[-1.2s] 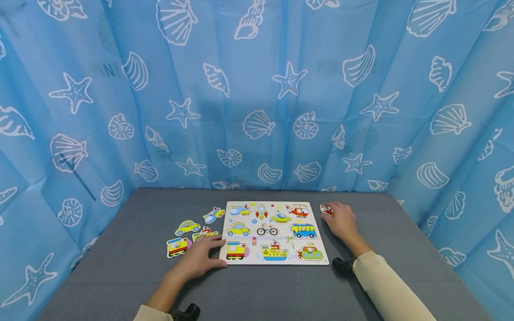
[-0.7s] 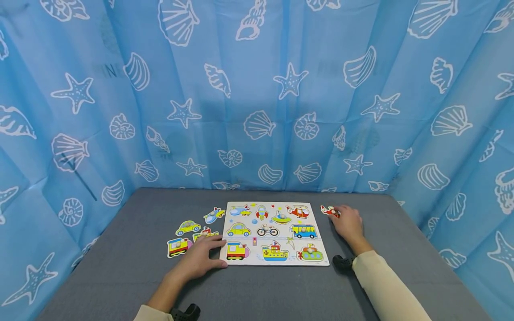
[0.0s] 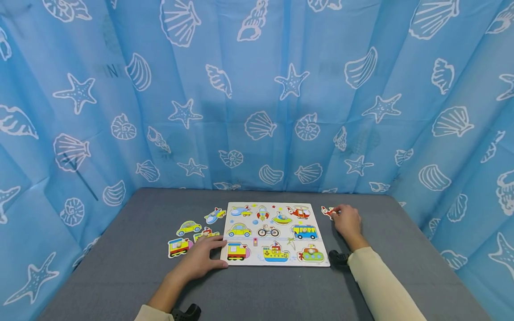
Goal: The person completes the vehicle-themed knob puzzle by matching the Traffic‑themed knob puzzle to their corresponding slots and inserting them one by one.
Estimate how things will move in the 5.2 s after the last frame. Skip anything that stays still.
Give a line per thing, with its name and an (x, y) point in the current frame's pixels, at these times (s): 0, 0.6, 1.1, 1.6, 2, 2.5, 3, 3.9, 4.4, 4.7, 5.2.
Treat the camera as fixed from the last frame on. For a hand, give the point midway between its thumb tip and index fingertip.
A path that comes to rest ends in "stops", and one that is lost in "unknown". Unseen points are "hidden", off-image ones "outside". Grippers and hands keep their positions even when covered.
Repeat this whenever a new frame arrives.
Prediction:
red helicopter puzzle piece: (331, 212) (322, 211) (309, 210) (300, 212) stops
right hand: (340, 213) (331, 210) (318, 210) (308, 212) (307, 212) (304, 212) (304, 211) (307, 210) (317, 216) (322, 222) (323, 227)

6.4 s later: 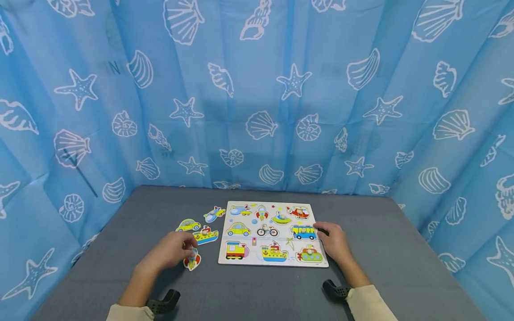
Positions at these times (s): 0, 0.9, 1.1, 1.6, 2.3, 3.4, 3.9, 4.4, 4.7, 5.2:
rocket puzzle piece: (192, 260) (192, 260) (192, 260) (199, 251) (221, 240) (242, 227) (250, 224) (256, 219) (258, 216) (261, 214)
left hand: (200, 253) (197, 259) (199, 258) (207, 248) (231, 238) (250, 224) (259, 222) (264, 217) stops

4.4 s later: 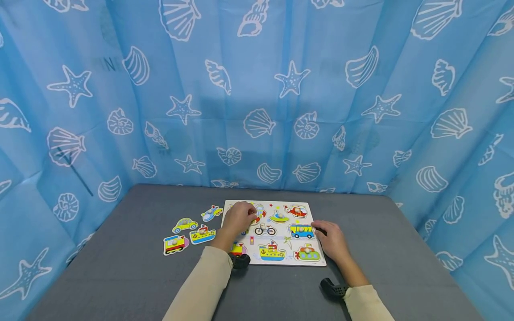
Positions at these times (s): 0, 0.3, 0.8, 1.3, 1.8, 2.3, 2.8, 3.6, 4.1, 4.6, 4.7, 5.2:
left hand: (262, 216) (261, 215) (261, 215) (263, 212) (264, 212) (265, 213) (264, 212) (251, 214) (227, 226) (213, 231) (211, 232) (208, 231)

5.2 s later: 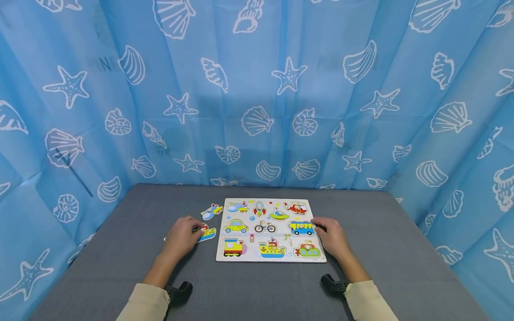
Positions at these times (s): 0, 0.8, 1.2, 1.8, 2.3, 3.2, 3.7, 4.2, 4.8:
yellow and blue ship puzzle piece: (206, 234) (209, 231) (223, 237) (242, 243) (259, 246) (272, 250) stops
left hand: (208, 230) (211, 229) (228, 233) (246, 238) (262, 241) (276, 244) (278, 245) (279, 246) (270, 245)

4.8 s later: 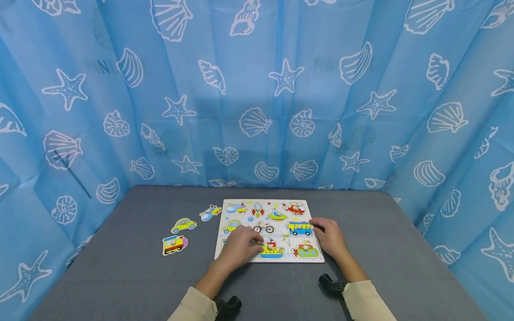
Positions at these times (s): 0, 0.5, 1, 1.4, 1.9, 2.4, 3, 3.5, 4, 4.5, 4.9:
red and yellow train puzzle piece: (175, 244) (175, 244) (175, 244) (175, 244) (175, 244) (180, 243) (179, 244) (183, 247) (194, 252) (211, 253) (221, 253)
left hand: (268, 245) (244, 235) (218, 228) (201, 227) (190, 237) (184, 244) (180, 245) (184, 247) (195, 250) (213, 252) (224, 253)

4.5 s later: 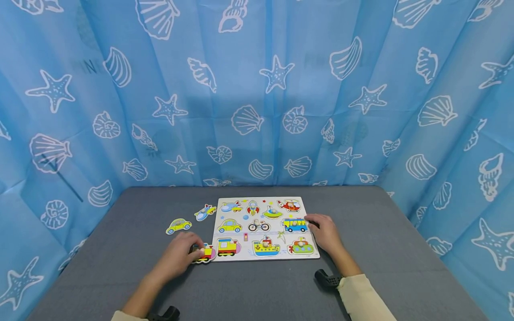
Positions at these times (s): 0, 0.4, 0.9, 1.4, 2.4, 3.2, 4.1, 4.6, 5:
red and yellow train puzzle piece: (205, 253) (215, 253) (225, 250) stops
left hand: (209, 252) (220, 252) (229, 248) (234, 247) (233, 245) (208, 227) (185, 225) stops

